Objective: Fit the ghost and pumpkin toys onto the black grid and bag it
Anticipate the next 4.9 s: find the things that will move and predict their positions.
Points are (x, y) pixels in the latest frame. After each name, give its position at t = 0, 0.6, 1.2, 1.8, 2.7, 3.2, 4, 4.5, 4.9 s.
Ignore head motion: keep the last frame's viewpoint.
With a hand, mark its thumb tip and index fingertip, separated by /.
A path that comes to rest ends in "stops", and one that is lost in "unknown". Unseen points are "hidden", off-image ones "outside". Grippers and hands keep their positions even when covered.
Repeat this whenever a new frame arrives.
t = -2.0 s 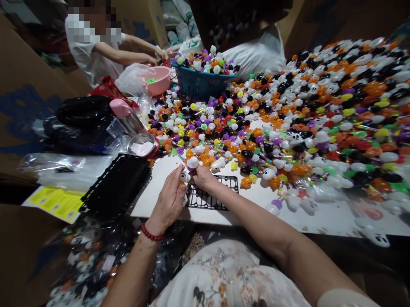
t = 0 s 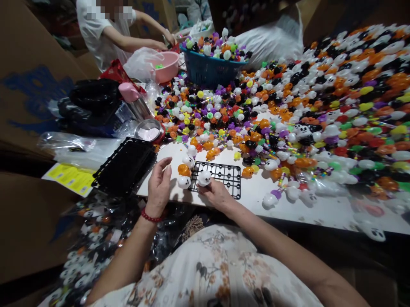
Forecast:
white ghost toy: (204, 178) (197, 184) (196, 184) (200, 180) stops
orange pumpkin toy: hidden hidden hidden (209, 146) (200, 167) stops
orange pumpkin toy: hidden hidden hidden hidden hidden hidden (229, 147) (201, 156) (198, 162)
left hand: (171, 168)/(171, 160) (191, 188)/(190, 189) (191, 187)/(189, 189) (179, 190)/(177, 180) (196, 189)/(203, 175) (204, 183)/(208, 164) (195, 176)/(201, 162) (195, 177)/(201, 162) (197, 173)/(202, 155)
right hand: (201, 189)/(200, 188) (197, 189)/(197, 190) (202, 187)/(198, 186) (213, 156)/(211, 153) (203, 177)/(199, 176) (217, 176)/(211, 171) (213, 165)/(214, 162) (200, 168)/(197, 167) (201, 168)/(197, 166)

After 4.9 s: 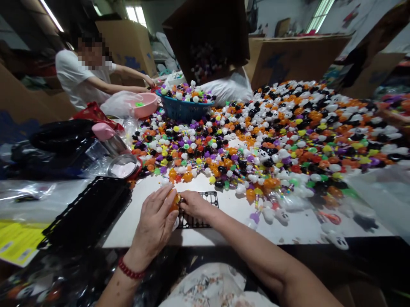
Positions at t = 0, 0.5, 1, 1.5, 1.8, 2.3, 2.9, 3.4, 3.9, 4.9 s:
black plastic grid: (194, 210) (194, 210) (194, 210) (194, 210) (194, 210) (197, 210) (199, 208) (201, 205) (201, 204) (200, 209)
orange pumpkin toy: (175, 199) (180, 192) stops
orange pumpkin toy: hidden (193, 174) (183, 179) (177, 182) (182, 180) stops
white ghost toy: hidden hidden hidden hidden hidden (203, 190) (195, 210) (192, 216) stops
white ghost toy with purple collar: (252, 223) (252, 223) (252, 223) (252, 223) (252, 223) (252, 223) (252, 223) (252, 223) (241, 219) (193, 201)
left hand: (175, 210)/(179, 191) (174, 206)/(177, 189) (175, 205)/(179, 187) (175, 202)/(178, 185) (185, 243)/(192, 225) (189, 237)/(195, 229) (190, 231)/(195, 225) (188, 231)/(193, 223) (188, 231)/(194, 219) (188, 241)/(195, 227)
right hand: (182, 201)/(178, 199) (196, 179)/(194, 174) (181, 191)/(180, 188) (182, 193)/(178, 190) (196, 177)/(193, 174) (196, 203)/(195, 200) (195, 218)/(193, 216) (200, 219)/(196, 213) (255, 217)/(249, 209) (193, 211)/(191, 211)

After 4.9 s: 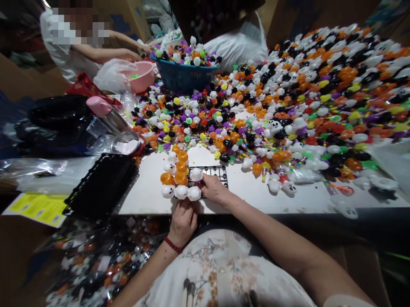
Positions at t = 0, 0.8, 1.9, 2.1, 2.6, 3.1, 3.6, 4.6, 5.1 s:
orange pumpkin toy with yellow collar: hidden hidden hidden hidden hidden hidden (280, 158) (236, 166) (228, 173)
left hand: (193, 210)/(199, 198) (193, 210)/(199, 198) (180, 213)/(185, 203) (185, 201)/(186, 178) (195, 195)/(194, 169) (192, 189)/(198, 170) (212, 177)/(209, 175) unknown
right hand: (197, 184)/(195, 184) (199, 186)/(196, 186) (212, 175)/(211, 175) (196, 175)/(198, 176) (188, 173)/(192, 183) (252, 169)/(254, 170) (264, 169)/(266, 171) (244, 183)/(240, 181) (220, 186)/(219, 185)

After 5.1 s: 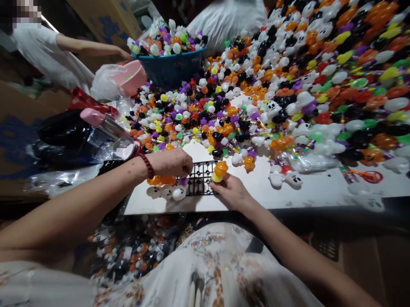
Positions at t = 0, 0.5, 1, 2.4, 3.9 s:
orange pumpkin toy with yellow collar: (220, 169) (190, 170) (183, 176) hidden (179, 177)
orange pumpkin toy with purple collar: (249, 163) (249, 163) (249, 163) (249, 163) (189, 165)
left hand: (185, 172)/(187, 178) (177, 180)/(177, 189) (174, 186)/(179, 187) (185, 193)/(194, 178) (169, 180)/(177, 168)
right hand: (210, 184)/(211, 182) (188, 181)/(187, 175) (189, 184)/(185, 183) (189, 182)/(189, 181) (197, 156)/(193, 153)

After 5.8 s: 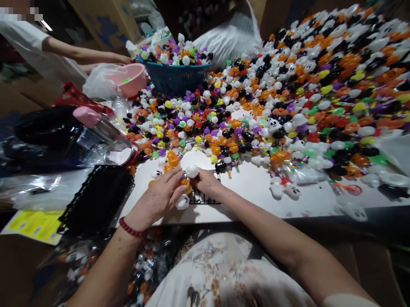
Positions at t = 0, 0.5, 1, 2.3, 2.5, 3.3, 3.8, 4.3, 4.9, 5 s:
white ghost toy: (192, 171) (188, 171) (188, 176) (186, 172) (184, 164) (185, 170) (185, 174) stops
orange pumpkin toy with green collar: hidden hidden hidden hidden hidden (225, 145) (204, 152) (194, 154) (189, 155) (187, 157)
left hand: (184, 187)/(186, 173) (184, 188)/(185, 167) (188, 188)/(192, 173) (183, 176)/(190, 169) (184, 177)/(190, 168) (184, 175)/(188, 167) (182, 174)/(186, 166) (183, 173)/(187, 164) stops
right hand: (189, 181)/(186, 176) (188, 181)/(185, 175) (191, 182)/(188, 180) (184, 161)/(182, 161) (184, 162)/(182, 157) (229, 163)/(230, 167) (198, 169)/(199, 170) (188, 170)/(188, 168) stops

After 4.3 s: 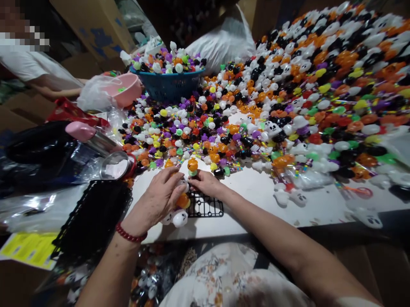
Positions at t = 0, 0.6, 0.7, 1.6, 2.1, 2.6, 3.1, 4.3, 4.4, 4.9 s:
orange pumpkin toy with green collar: (193, 165) (189, 165) (186, 167) (188, 173) (185, 174) (187, 174) (189, 174) (186, 176) stops
left hand: (182, 187)/(186, 176) (182, 184)/(187, 178) (182, 185)/(186, 178) (181, 186)/(185, 177) (182, 186)/(184, 173) (182, 186)/(185, 173) (182, 186)/(186, 174) (176, 222)/(167, 204) (177, 218)/(171, 206) (176, 214)/(172, 204)
right hand: (188, 180)/(187, 178) (187, 181)/(185, 178) (188, 181)/(185, 178) (190, 183)/(186, 182) (189, 184)/(183, 182) (189, 184)/(187, 183) (191, 184)/(188, 182) (195, 186)/(188, 178) (196, 188)/(192, 177) (193, 183)/(190, 182)

